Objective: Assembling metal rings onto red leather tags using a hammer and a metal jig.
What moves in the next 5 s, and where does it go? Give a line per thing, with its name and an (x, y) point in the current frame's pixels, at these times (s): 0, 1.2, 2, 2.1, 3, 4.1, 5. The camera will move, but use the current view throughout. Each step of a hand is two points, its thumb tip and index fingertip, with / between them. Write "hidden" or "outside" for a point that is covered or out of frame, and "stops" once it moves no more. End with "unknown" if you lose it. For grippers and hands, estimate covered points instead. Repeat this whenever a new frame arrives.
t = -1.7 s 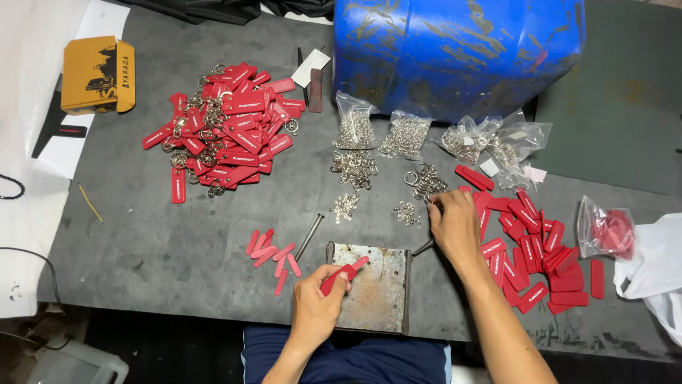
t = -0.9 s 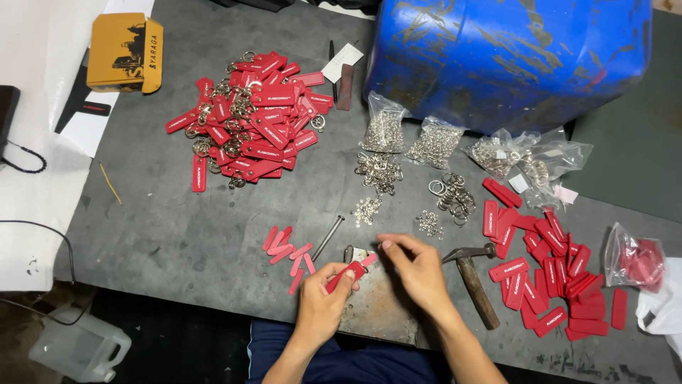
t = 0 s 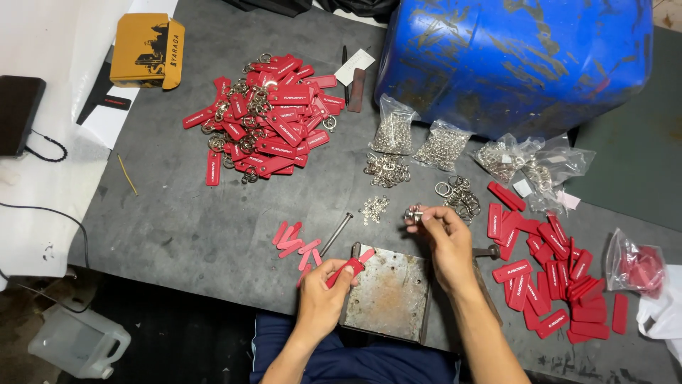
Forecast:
red leather tag with strap: (345, 272) (375, 287) (383, 288) stops
metal key ring: (354, 281) (393, 287) stops
metal swivel clasp: (413, 215) (417, 284) (395, 308) (394, 310) (399, 316) (392, 311) (416, 296)
left hand: (349, 268)/(357, 275) (382, 289)/(384, 286) (387, 297)/(390, 301) (384, 300)/(395, 294) (391, 313)/(399, 305) (387, 314)/(393, 306) (364, 279)/(363, 273)
right hand: (424, 217)/(421, 217) (432, 289)/(429, 289) (406, 312)/(408, 303) (406, 311)/(406, 304) (394, 324)/(402, 314) (393, 323)/(399, 315) (389, 247)/(382, 242)

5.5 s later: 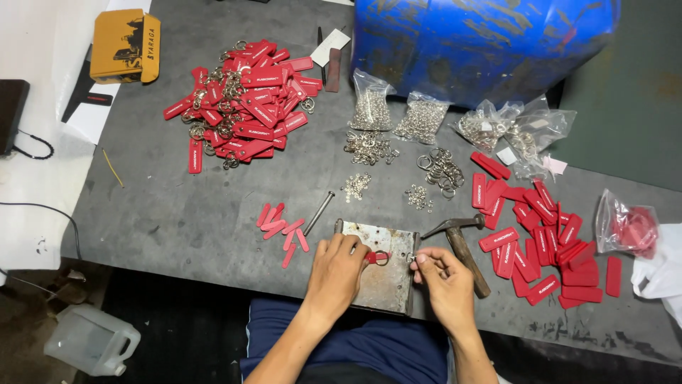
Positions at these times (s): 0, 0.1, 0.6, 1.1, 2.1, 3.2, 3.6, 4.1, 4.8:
red leather tag with strap: (369, 258) (371, 257) (383, 285) (377, 292) (368, 298) (365, 285) (367, 271) stops
metal swivel clasp: (412, 261) (410, 260) (405, 274) (399, 282) (393, 292) (398, 282) (392, 274) (386, 265) hidden
left hand: (365, 261)/(365, 254) (367, 260)/(368, 259) (386, 284)/(386, 285) (378, 290)/(379, 292) (367, 292)/(374, 306) (367, 283)/(368, 292) (366, 267)/(360, 261) (366, 267)/(360, 267) (366, 269)/(361, 269)
right hand: (420, 258)/(417, 254) (417, 260)/(415, 256) (418, 271)/(413, 266) (408, 283)/(406, 280) (379, 293)/(378, 293) (382, 281)/(381, 277) (380, 269)/(379, 270) (379, 268)/(380, 262) (380, 268)/(380, 268)

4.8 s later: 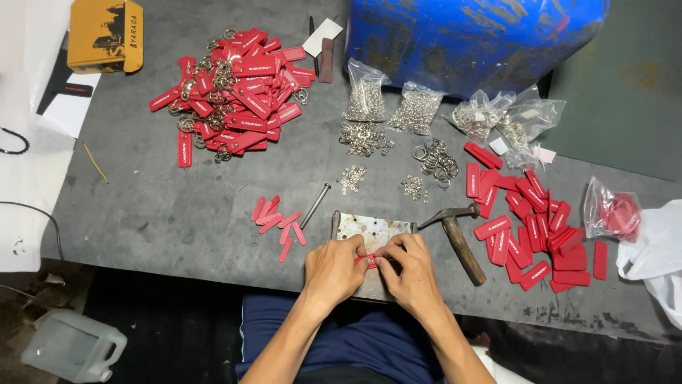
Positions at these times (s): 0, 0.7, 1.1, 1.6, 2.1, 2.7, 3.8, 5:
right hand: (378, 257)/(378, 257) (378, 257)/(378, 258) (378, 257)/(378, 257) (379, 258)/(381, 255) (385, 243)/(385, 241) (359, 192)/(357, 188) (375, 260)/(374, 260) (393, 264)/(387, 260)

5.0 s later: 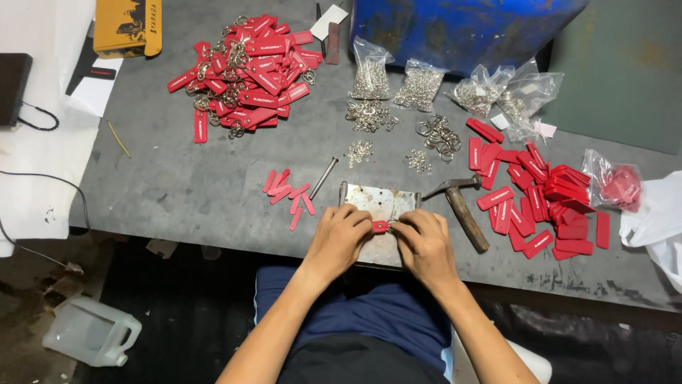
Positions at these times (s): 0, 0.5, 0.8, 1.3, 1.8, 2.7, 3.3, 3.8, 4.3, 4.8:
hammer with wooden handle: (464, 211) (464, 211) (464, 211) (464, 211) (464, 211) (464, 211) (500, 224) (420, 238) (459, 204) (452, 210)
metal punch rod: (323, 178) (323, 178) (323, 178) (323, 178) (340, 171) (382, 218) (383, 215) (360, 192) (337, 168) (327, 188)
left hand: (368, 233)/(369, 234) (373, 235)/(376, 225) (374, 235)/(376, 225) (341, 195)/(346, 190) (346, 179)/(346, 174) (377, 215)/(390, 217) (367, 219)/(383, 216) (366, 219)/(378, 222) (340, 181)/(339, 175) (377, 227)/(375, 217)
right hand: (397, 231)/(391, 226) (389, 233)/(388, 225) (387, 231)/(389, 226) (384, 230)/(388, 220) (382, 227)/(387, 217) (386, 230)/(391, 209) (479, 244)/(495, 232) (415, 268)/(434, 259) (462, 223)/(471, 206) (390, 225)/(391, 221)

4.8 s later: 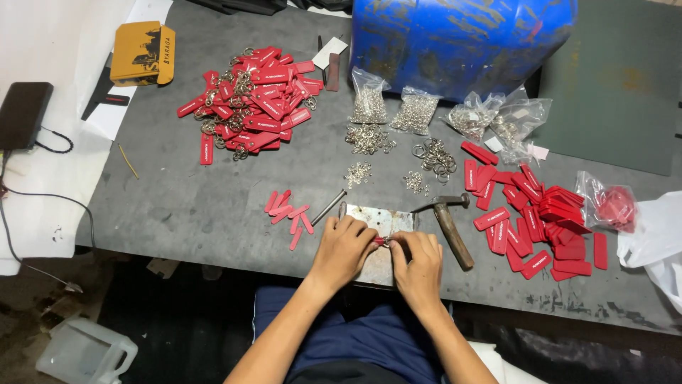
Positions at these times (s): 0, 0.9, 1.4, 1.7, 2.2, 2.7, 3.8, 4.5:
red leather tag with strap: (378, 241) (383, 260) (360, 266) (332, 262) hidden hidden hidden hidden
metal key ring: (395, 246) (402, 259) (366, 239) (317, 243) hidden hidden hidden hidden
metal swivel clasp: (397, 244) (405, 252) (368, 232) (315, 240) hidden hidden hidden hidden
narrow red leather strip: (307, 223) (307, 223) (307, 223) (307, 223) (307, 223) (307, 223) (361, 247) (384, 264)
left hand: (378, 245)/(376, 235) (391, 262)/(395, 265) (363, 251)/(364, 245) (325, 239)/(331, 241) (224, 126)/(171, 103) (268, 218)/(273, 209) (341, 244)/(350, 246) (381, 263)/(383, 268)
right hand: (391, 243)/(391, 239) (399, 253)/(394, 257) (403, 246)/(400, 226) (346, 273)/(343, 270) (278, 107)/(291, 79) (316, 215)/(314, 211) (362, 244)/(361, 249) (391, 262)/(390, 264)

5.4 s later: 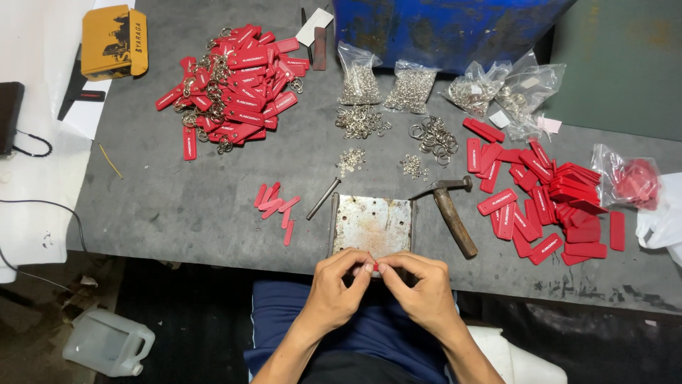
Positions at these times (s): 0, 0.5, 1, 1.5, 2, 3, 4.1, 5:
narrow red leather strip: (376, 267) (380, 268) (376, 263) (372, 261) (374, 258) (379, 267) (374, 243) (378, 243)
left hand: (369, 265)/(372, 268) (369, 267)/(370, 269) (369, 261)/(372, 270) (368, 262)/(373, 267) (356, 257)/(360, 262) (372, 263)/(375, 266) (337, 245)/(341, 237) (372, 251)/(386, 244)
right hand: (381, 266)/(377, 266) (379, 268)/(379, 270) (377, 261)/(380, 256) (376, 264)/(372, 264) (392, 259)/(388, 261) (384, 265)/(383, 266) (403, 244)/(400, 235) (497, 213)/(491, 206)

